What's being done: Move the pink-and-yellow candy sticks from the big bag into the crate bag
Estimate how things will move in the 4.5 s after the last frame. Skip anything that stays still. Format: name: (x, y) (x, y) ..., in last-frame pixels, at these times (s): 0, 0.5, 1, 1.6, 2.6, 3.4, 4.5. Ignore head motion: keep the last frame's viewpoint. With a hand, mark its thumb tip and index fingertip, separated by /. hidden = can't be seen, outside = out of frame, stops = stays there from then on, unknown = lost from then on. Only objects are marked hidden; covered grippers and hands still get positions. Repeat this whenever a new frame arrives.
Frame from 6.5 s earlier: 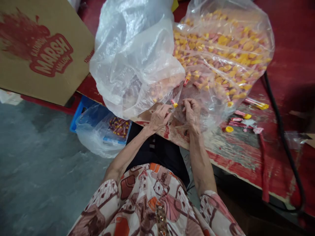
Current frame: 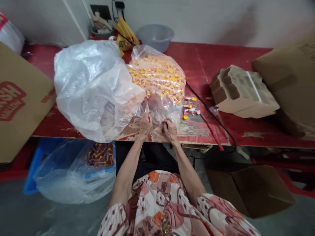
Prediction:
left hand: (150, 115)/(151, 112) (151, 115)/(149, 114) (145, 114)/(143, 114) (148, 115)/(147, 116) (114, 111)/(112, 110) (138, 122)/(139, 118) (146, 123)/(148, 120)

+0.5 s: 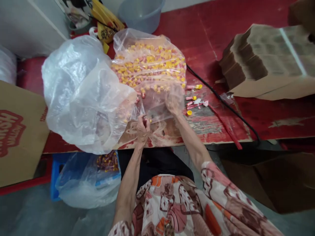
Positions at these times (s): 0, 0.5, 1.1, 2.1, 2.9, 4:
left hand: (148, 117)/(146, 115) (140, 118)/(139, 116) (144, 118)/(143, 118) (109, 117)/(107, 117) (134, 126)/(136, 121) (144, 126)/(145, 122)

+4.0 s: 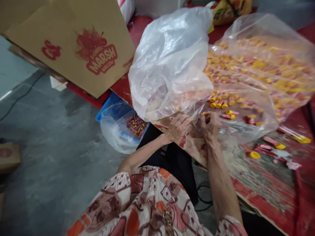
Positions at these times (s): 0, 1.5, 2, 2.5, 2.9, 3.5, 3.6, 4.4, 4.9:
pink candy stick with yellow cap: (206, 114) (206, 113) (206, 112) (207, 113) (203, 114) (205, 114) (203, 114) (192, 117) (189, 118)
right hand: (202, 115)/(202, 115) (202, 113)/(199, 113) (203, 112)/(198, 112) (203, 116)/(202, 114) (199, 115)/(199, 114) (202, 112)/(202, 116) (204, 111)/(203, 116) (218, 113)/(216, 105) (205, 112)/(206, 105)

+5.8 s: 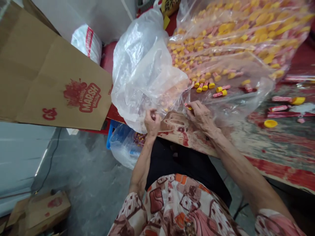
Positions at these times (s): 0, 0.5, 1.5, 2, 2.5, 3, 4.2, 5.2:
pink candy stick with yellow cap: (188, 107) (183, 106) (181, 113) hidden hidden hidden hidden hidden
pink candy stick with yellow cap: (220, 94) (220, 94) (220, 94) (218, 93) (206, 94) (194, 104) stops
right hand: (187, 109)/(185, 109) (186, 110)/(182, 110) (182, 112)/(180, 108) (215, 92)/(213, 84) (204, 92)/(202, 91) (191, 101)/(190, 104) stops

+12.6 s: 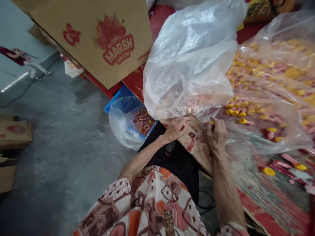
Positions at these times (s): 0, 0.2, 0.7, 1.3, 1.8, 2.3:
pink candy stick with yellow cap: (212, 122) (213, 121) (211, 122) (212, 119) (216, 118) (198, 121)
left hand: (185, 124)/(188, 119) (160, 119)/(159, 114) (164, 100)/(164, 97) (177, 101)/(174, 95) (195, 123)/(199, 112) (199, 121)/(197, 121)
right hand: (209, 122)/(209, 118) (209, 122)/(208, 117) (210, 122)/(207, 118) (212, 119)/(210, 116) (214, 117)/(212, 117) (212, 120)/(205, 117)

